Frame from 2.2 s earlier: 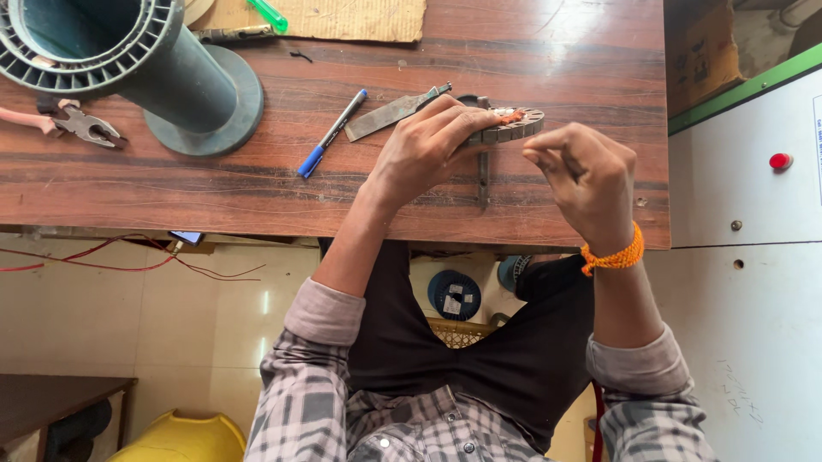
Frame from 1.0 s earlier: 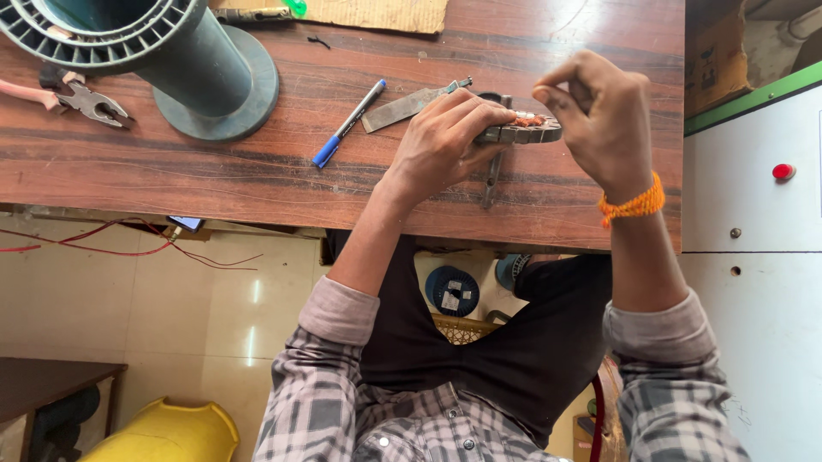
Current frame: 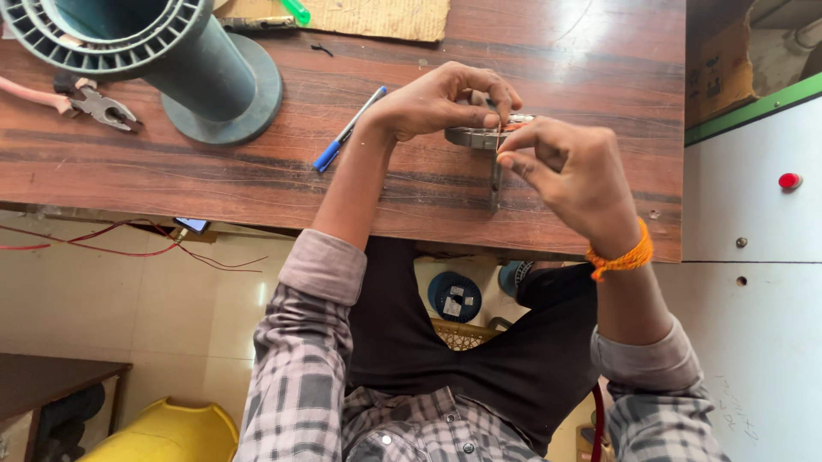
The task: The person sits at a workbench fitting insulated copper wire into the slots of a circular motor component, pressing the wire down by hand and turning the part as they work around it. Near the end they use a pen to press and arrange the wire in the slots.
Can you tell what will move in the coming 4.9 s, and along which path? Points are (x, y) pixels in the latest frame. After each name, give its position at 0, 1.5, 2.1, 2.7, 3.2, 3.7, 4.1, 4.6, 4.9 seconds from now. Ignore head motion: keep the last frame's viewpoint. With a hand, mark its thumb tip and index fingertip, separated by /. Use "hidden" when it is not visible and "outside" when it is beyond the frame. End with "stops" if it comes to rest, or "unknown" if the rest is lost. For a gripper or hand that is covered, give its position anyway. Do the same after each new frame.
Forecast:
round slotted metal stator with shaft: (493, 133) (512, 137) (509, 134) (496, 134) (510, 131) (517, 134) (515, 138) (516, 137) (521, 134)
thin copper winding wire: (498, 139) (529, 126) (519, 105) (507, 134) (510, 157) (539, 132) (532, 129) (530, 124) (535, 116)
left hand: (496, 131)/(505, 121) (507, 152)/(517, 120) (513, 101)/(485, 32) (503, 131)/(509, 124) (519, 171)/(529, 114) (506, 153)/(523, 120) (504, 153)/(524, 120) (508, 151)/(526, 119) (514, 161)/(528, 118)
right hand: (509, 156)/(508, 148) (541, 120)/(545, 119) (523, 88)/(526, 88) (514, 144)/(520, 132) (511, 192)/(508, 184) (551, 156)/(555, 151) (535, 132)/(541, 126) (543, 125)/(552, 123) (536, 84)/(543, 83)

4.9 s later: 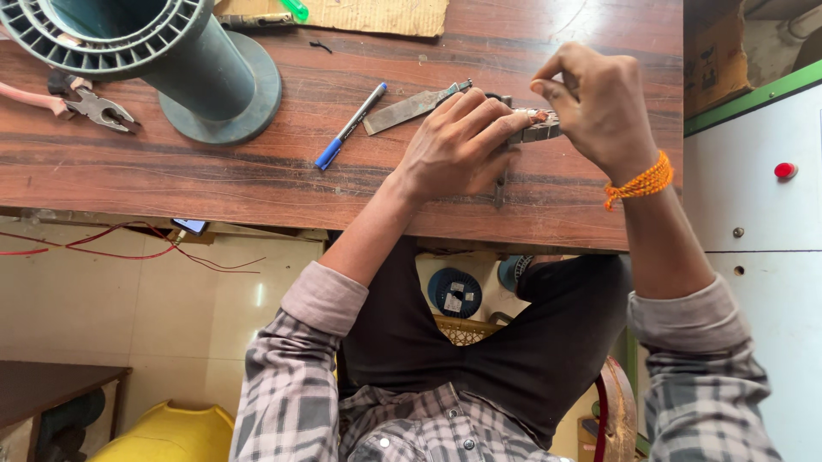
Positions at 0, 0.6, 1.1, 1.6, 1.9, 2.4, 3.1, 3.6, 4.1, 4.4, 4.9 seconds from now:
round slotted metal stator with shaft: (524, 128) (508, 130) (510, 124) (523, 124) (520, 128) (513, 129) (511, 130) (500, 129) (519, 129) stops
thin copper winding wire: (537, 110) (518, 107) (511, 133) (544, 123) (538, 123) (529, 117) (524, 98) (508, 129) (527, 142) (538, 125) (535, 121)
left hand: (517, 155)/(531, 112) (515, 112)/(514, 111) (512, 116)/(516, 119) (511, 144)/(529, 111) (504, 149)/(523, 117) (507, 150)/(520, 117) (533, 104)/(534, 92) (504, 124)/(513, 117) (512, 156)/(533, 115) (510, 147)/(524, 114) (505, 148)/(519, 113)
right hand: (538, 78)/(544, 78) (521, 91)/(534, 85) (511, 176)/(506, 171) (566, 162)/(562, 156) (548, 139)/(551, 132) (542, 103)/(544, 103) (520, 73)/(538, 69) (513, 143)/(515, 138) (527, 185)/(523, 176) (557, 160)/(554, 154) (545, 127)/(549, 121)

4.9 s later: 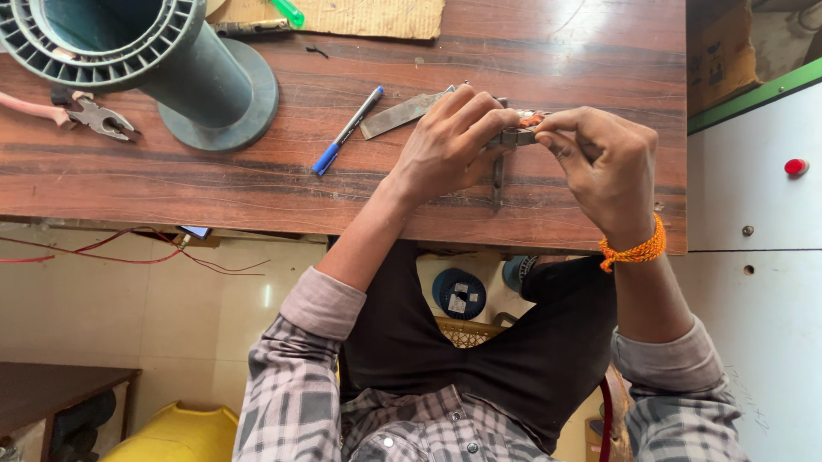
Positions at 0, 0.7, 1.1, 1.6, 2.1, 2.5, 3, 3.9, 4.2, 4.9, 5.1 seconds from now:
thin copper winding wire: (532, 123) (524, 102) (519, 107) (501, 134) (522, 140) (535, 129) (532, 122) (532, 119) (531, 114) (525, 103) (513, 125)
left hand: (503, 150)/(515, 115) (516, 109)/(487, 41) (518, 112)/(522, 106) (502, 125)/(510, 121) (504, 155)/(522, 115) (500, 141)/(517, 116) (508, 148)/(519, 114) (507, 146)/(514, 117) (508, 147)/(516, 115) (521, 111)/(525, 108) (492, 126)/(498, 122)
right hand: (541, 129)/(545, 123) (523, 83)/(532, 77) (524, 90)/(535, 84) (499, 151)/(508, 145) (516, 178)/(515, 175) (549, 160)/(555, 156) (543, 122)/(548, 118) (540, 107)/(543, 102) (533, 81)/(538, 74) (528, 77)/(539, 70) (526, 123)/(534, 115)

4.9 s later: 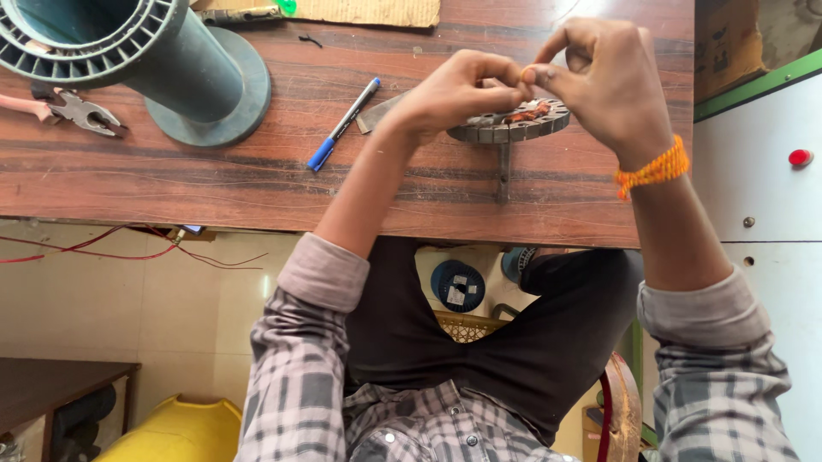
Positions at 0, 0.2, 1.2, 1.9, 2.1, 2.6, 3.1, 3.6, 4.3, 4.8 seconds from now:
round slotted metal stator with shaft: (511, 123) (502, 127) (517, 126) (513, 129) (517, 126) (513, 126) (491, 128) (506, 122) (518, 124) (517, 126)
thin copper winding wire: (528, 95) (516, 119) (533, 126) (528, 117) (529, 110) (525, 100) (499, 127) (507, 132) (538, 125) (539, 118)
left hand: (524, 103)/(527, 100) (494, 119)/(500, 114) (497, 148)/(516, 113) (504, 143)/(518, 111) (504, 142)/(512, 115) (534, 98)/(505, 18) (492, 126)/(498, 120) (500, 122)/(511, 108) (510, 146)/(532, 112) (508, 145)/(523, 113)
right hand: (532, 68)/(543, 60) (529, 117)/(537, 108) (553, 172)/(551, 165) (538, 105)/(542, 102) (537, 75)/(542, 77) (532, 74)/(539, 71) (508, 137)/(510, 123) (511, 159)/(505, 157) (545, 178)/(540, 166) (557, 124)/(557, 118)

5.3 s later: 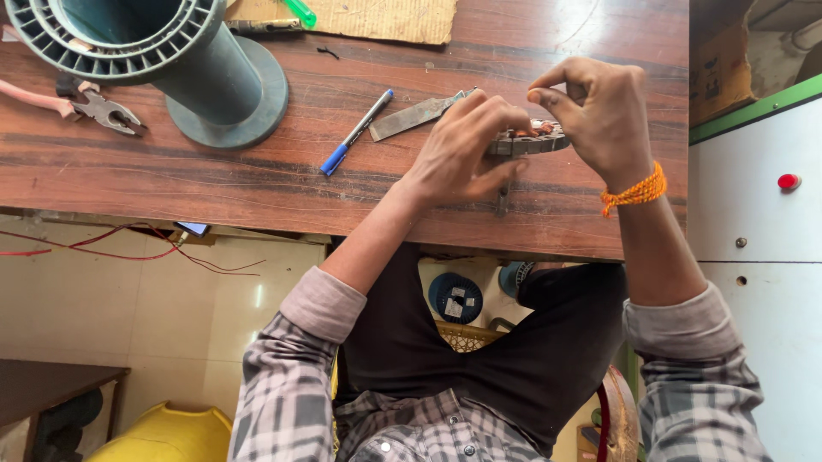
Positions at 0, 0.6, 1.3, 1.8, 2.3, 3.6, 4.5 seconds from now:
round slotted metal stator with shaft: (521, 140) (507, 142) (520, 135) (530, 138) (529, 139) (524, 135) (505, 137)
thin copper winding wire: (537, 119) (511, 131) (513, 155) (546, 135) (544, 128) (532, 113) (519, 135)
left hand: (528, 162)/(527, 124) (512, 130)/(515, 124) (517, 123)/(515, 107) (513, 157)/(538, 126) (516, 154)/(538, 127) (530, 167)/(527, 109) (506, 125)/(508, 125)
right hand: (535, 87)/(537, 83) (522, 119)/(529, 110) (515, 191)/(518, 189) (579, 179)/(579, 173) (556, 129)/(552, 124) (537, 86)/(539, 86) (532, 148)/(531, 138)

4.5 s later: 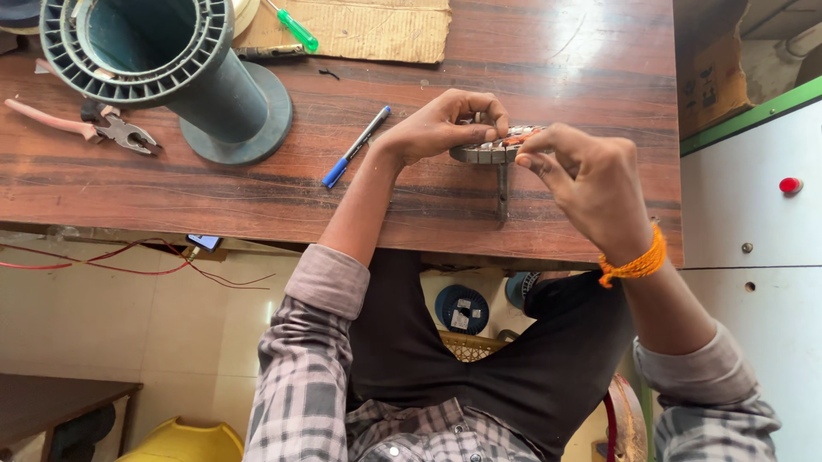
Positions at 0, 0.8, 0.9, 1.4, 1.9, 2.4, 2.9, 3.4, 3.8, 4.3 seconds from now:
round slotted metal stator with shaft: (498, 148) (503, 144) (503, 144) (508, 143) (501, 138) (497, 134) (505, 128) stops
thin copper winding wire: (511, 145) (513, 140) (516, 137) (509, 138) (507, 135) (501, 132) (500, 129) (496, 124) (496, 118) (503, 121)
left hand: (499, 136)/(502, 137) (470, 132)/(472, 127) (454, 117)/(451, 115) (472, 162)/(491, 134) (442, 183)/(460, 100) (413, 148)/(454, 82) (373, 90)/(352, 38) (359, 88)/(330, 34) (370, 75)/(324, 14) (375, 77)/(334, 10)
right hand: (524, 157)/(522, 147) (511, 213)/(515, 197) (528, 205)/(538, 189) (570, 189)/(569, 185) (574, 193)/(570, 190) (571, 191)/(564, 189) (570, 187)/(563, 184) (563, 184)/(558, 182) (565, 176)/(559, 173) (567, 176)/(562, 172)

